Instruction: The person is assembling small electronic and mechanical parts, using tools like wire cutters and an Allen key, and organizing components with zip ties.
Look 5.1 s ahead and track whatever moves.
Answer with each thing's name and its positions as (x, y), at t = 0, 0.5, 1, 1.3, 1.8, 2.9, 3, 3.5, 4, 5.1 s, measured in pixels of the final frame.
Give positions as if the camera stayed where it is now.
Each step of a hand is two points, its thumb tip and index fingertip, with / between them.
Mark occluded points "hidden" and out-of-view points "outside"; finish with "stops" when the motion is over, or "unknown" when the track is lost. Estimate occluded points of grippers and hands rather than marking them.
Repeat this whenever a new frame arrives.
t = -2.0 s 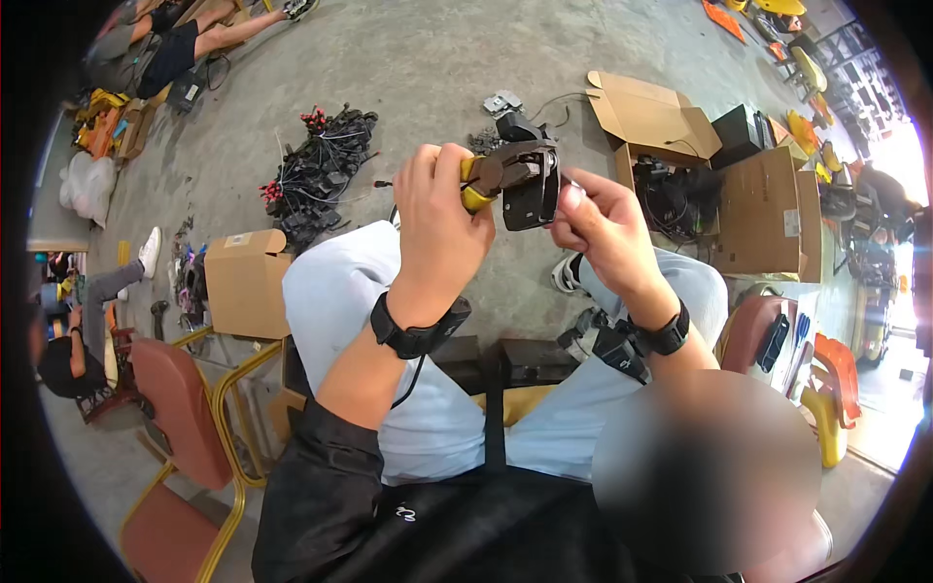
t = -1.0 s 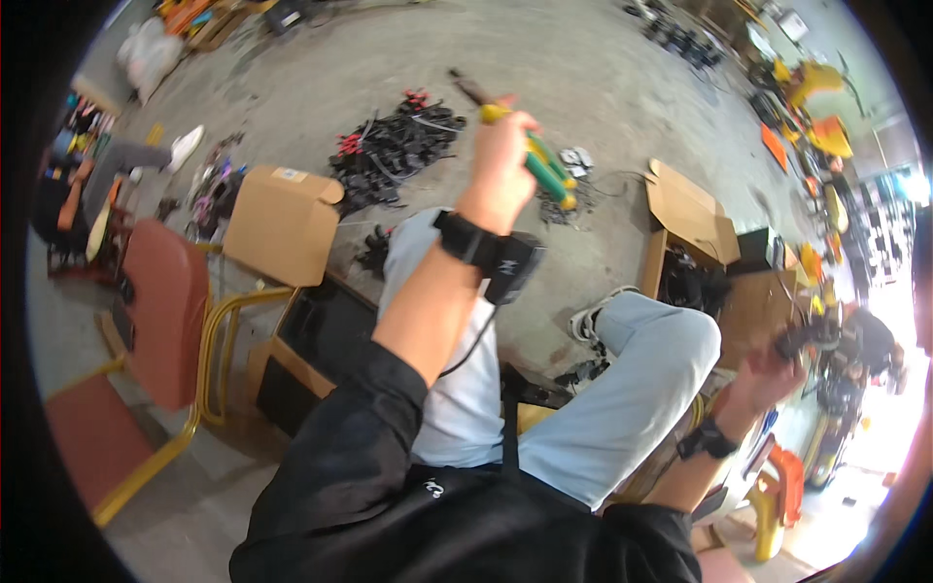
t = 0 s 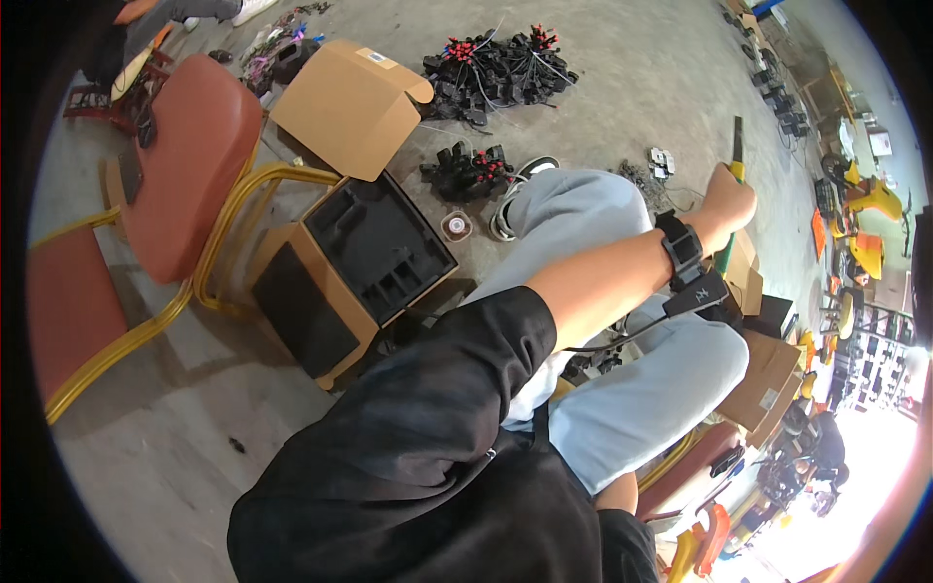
yellow and green handled pliers: (735, 187) (741, 203) (559, 296) (558, 277) (572, 277) hidden hidden hidden hidden hidden
silver Allen key: hidden hidden (698, 399) (626, 383) (651, 396) (700, 391) (704, 385) (707, 381) (706, 367) (716, 398)
zip-tied bundle of black parts with red-tipped cables: (466, 171) (466, 171) hidden hidden hidden (483, 171) (483, 169) (482, 162) (785, 347) (760, 444)
left hand: (742, 192)/(741, 182) (744, 211)/(733, 202) (557, 311)/(548, 300) (561, 297)/(549, 277) (571, 290)/(564, 269) (455, 180)/(454, 166) (459, 171)/(451, 154) (453, 149)/(449, 149) (576, 126)/(564, 134) (690, 365)/(685, 355)
right hand: (700, 408)/(690, 405) (711, 420)/(702, 414) (704, 401)/(675, 396) (624, 392)/(619, 373) (642, 398)/(642, 374) (707, 385)/(671, 399) (709, 381)/(676, 388) (710, 373)/(668, 389) (694, 376)/(681, 368) (724, 355)/(738, 344)

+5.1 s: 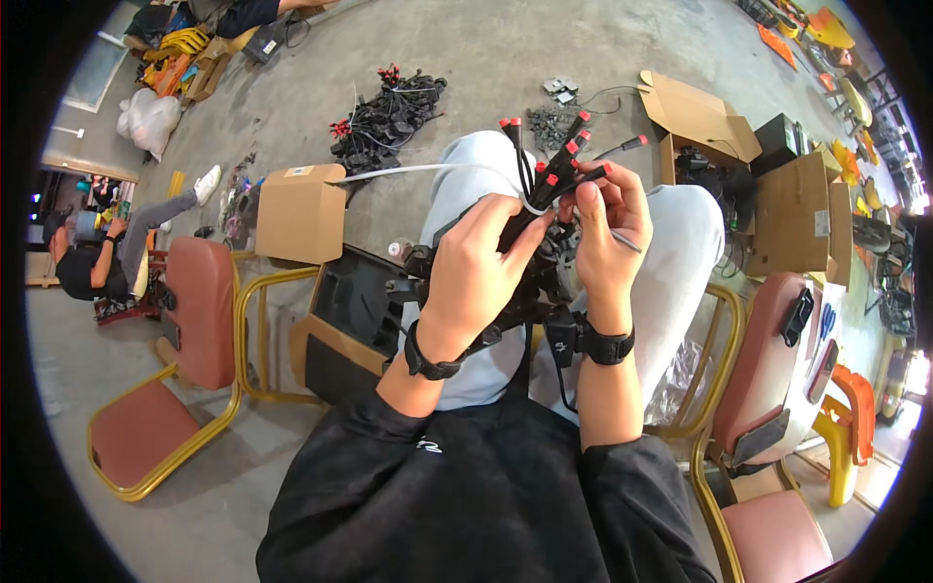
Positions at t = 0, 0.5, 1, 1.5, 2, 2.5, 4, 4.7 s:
silver Allen key: (622, 239) (584, 249) (581, 260) hidden hidden hidden (575, 263) (558, 210)
zip-tied bundle of black parts with red-tipped cables: (528, 230) (511, 234) (513, 240) (512, 241) (510, 237) (506, 244) (516, 243) (490, 208)
left hand: (543, 225)/(522, 219) (512, 229)/(497, 215) (498, 250)/(497, 239) (507, 248)/(495, 240) (500, 245)/(499, 231) (496, 243)/(487, 235) (518, 251)/(508, 236) (481, 204)/(480, 192)
right hand: (577, 189)/(591, 166) (524, 214)/(528, 184) (526, 216)/(519, 185) (553, 220)/(534, 192) (541, 208)/(521, 205) (529, 216)/(520, 211) (523, 236)/(533, 203) (498, 187)/(510, 140)

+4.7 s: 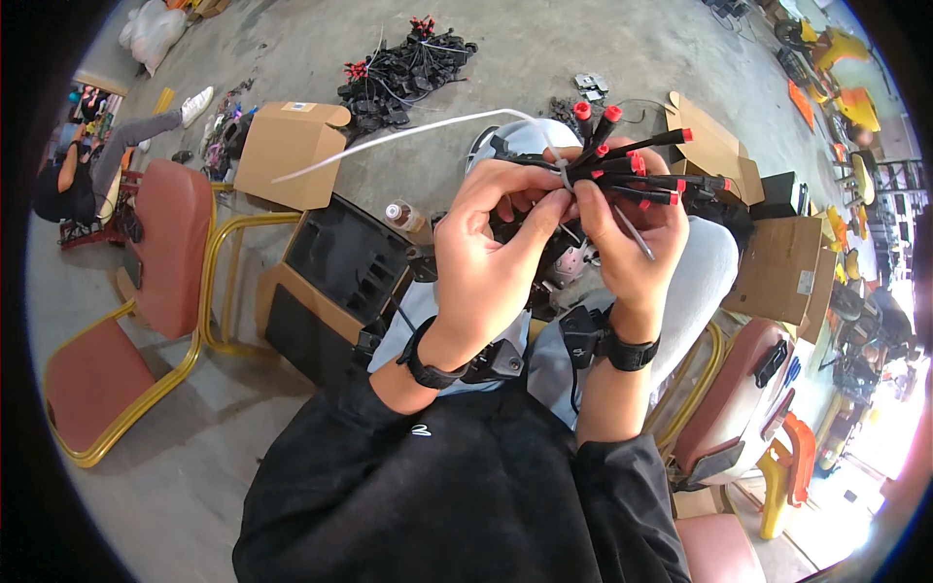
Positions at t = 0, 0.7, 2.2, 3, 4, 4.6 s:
silver Allen key: (634, 233) hidden (633, 222) (634, 207) (639, 220) (642, 211)
right hand: (579, 191)/(601, 145) (616, 169)/(597, 145) (580, 178)/(580, 164) (576, 177)/(580, 158) (584, 191)/(598, 168) (604, 165)/(595, 165)

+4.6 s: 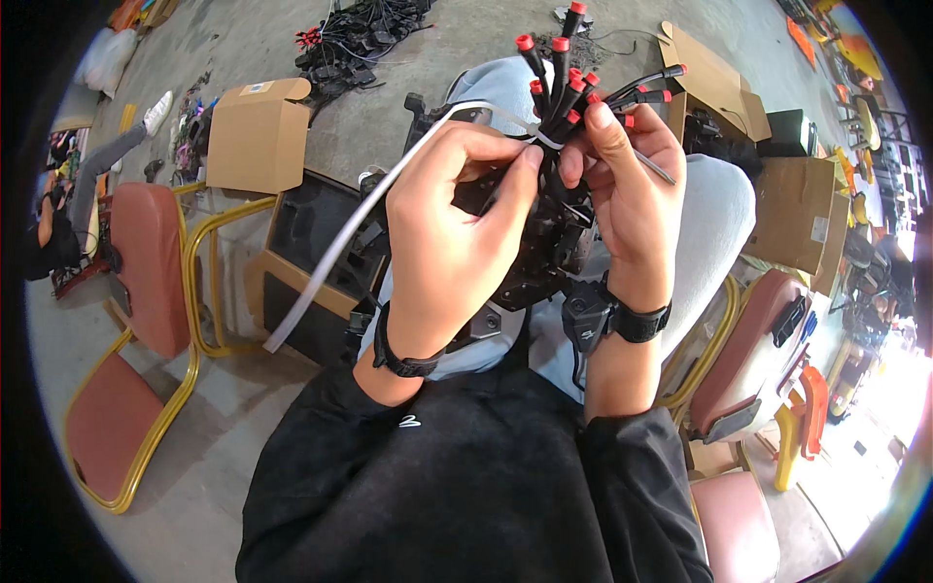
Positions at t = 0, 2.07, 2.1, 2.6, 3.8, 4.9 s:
silver Allen key: (653, 166) (812, 344) (816, 358) (752, 308) (747, 309) (740, 400)
zip-tied bundle of black parts with red-tipped cables: (548, 181) (683, 241) (691, 253) (683, 249) (682, 239) (698, 225)
left hand: (531, 163)/(515, 158) (658, 217)/(676, 175) (668, 224)/(685, 187) (673, 234)/(696, 207) (691, 245)/(692, 165) (697, 235)/(700, 198)
right hand: (598, 109)/(587, 107) (750, 238)/(761, 209) (767, 255)/(781, 223) (710, 254)/(732, 209) (700, 228)/(730, 205) (731, 309)/(791, 325)

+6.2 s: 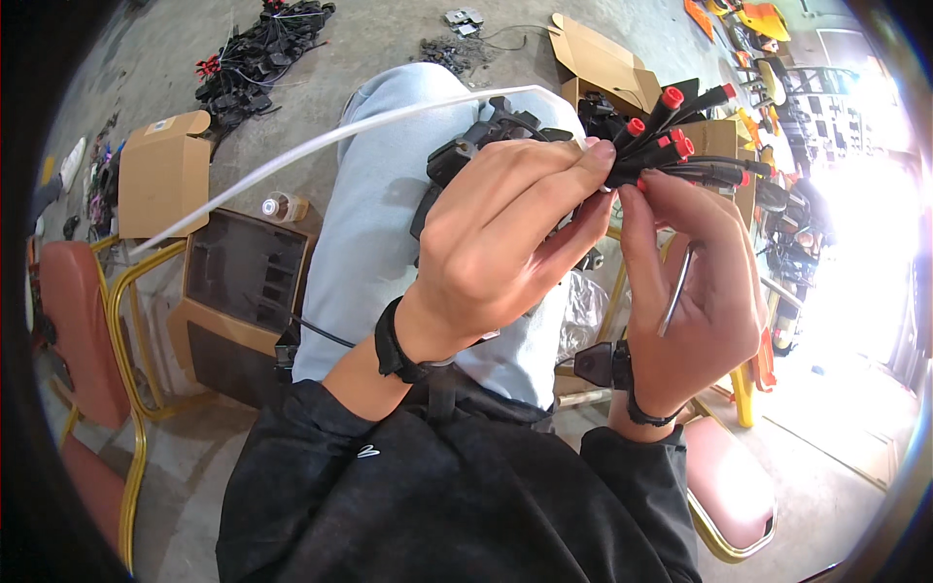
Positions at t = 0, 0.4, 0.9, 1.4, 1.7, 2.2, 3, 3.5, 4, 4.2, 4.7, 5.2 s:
silver Allen key: (676, 289) (676, 273) (682, 287) (671, 249) (674, 256) (673, 241) (677, 263) (654, 277) (654, 260) (658, 254) (617, 293) (592, 305)
zip-tied bundle of black parts with red-tipped cables: (589, 181) (584, 177) (589, 182) (576, 177) (579, 178) (577, 180) (573, 177) (573, 178) (574, 178) (570, 176) (544, 196) (537, 205)
left hand: (592, 198)/(598, 158) (585, 189)/(589, 153) (592, 205)/(606, 159) (586, 191)/(594, 149) (581, 193)/(598, 152) (568, 190)/(561, 153) (583, 196)/(577, 168) (585, 205)/(580, 182) (579, 204)/(574, 185) (573, 200)/(567, 181) (543, 183)/(489, 166) (533, 168)/(505, 134)
right hand: (632, 200)/(662, 182) (634, 189)/(656, 165) (627, 206)/(659, 194) (630, 186)/(649, 178) (627, 185)/(648, 176) (617, 183)/(640, 160) (617, 188)/(649, 171) (607, 192)/(637, 187) (605, 186)/(640, 189) (614, 182)/(644, 185) (589, 246)/(595, 235) (558, 272)/(574, 252)

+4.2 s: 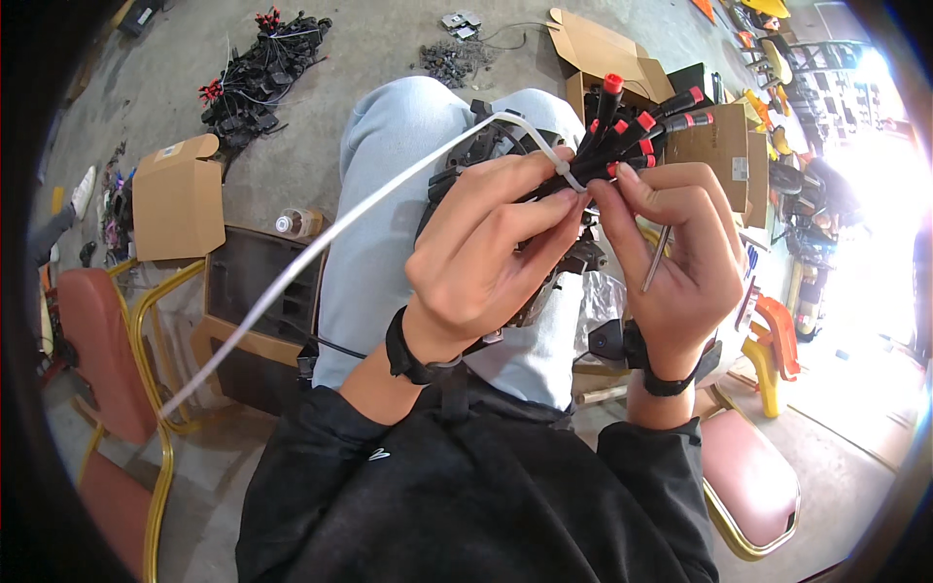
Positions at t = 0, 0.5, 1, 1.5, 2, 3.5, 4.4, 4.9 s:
silver Allen key: (656, 258) (623, 296) (599, 309) (658, 313) (654, 298) (642, 287) (651, 277) (656, 273)
zip-tied bundle of black parts with red-tipped cables: (563, 184) (541, 204) (534, 214) (583, 241) (580, 244) (570, 233) (566, 236) (557, 237)
left hand: (569, 207)/(559, 190) (538, 191)/(481, 181) (526, 178)/(496, 146) (575, 219)/(568, 217) (551, 238)/(566, 203) (567, 236)/(572, 210) (529, 226)/(538, 208) (518, 236)/(521, 206)
right hand: (607, 187)/(637, 188) (592, 250)/(596, 239) (562, 277)/(576, 257) (617, 267)/(662, 232) (618, 236)/(641, 197) (600, 234)/(629, 207) (599, 231)/(615, 205) (613, 216)/(619, 206)

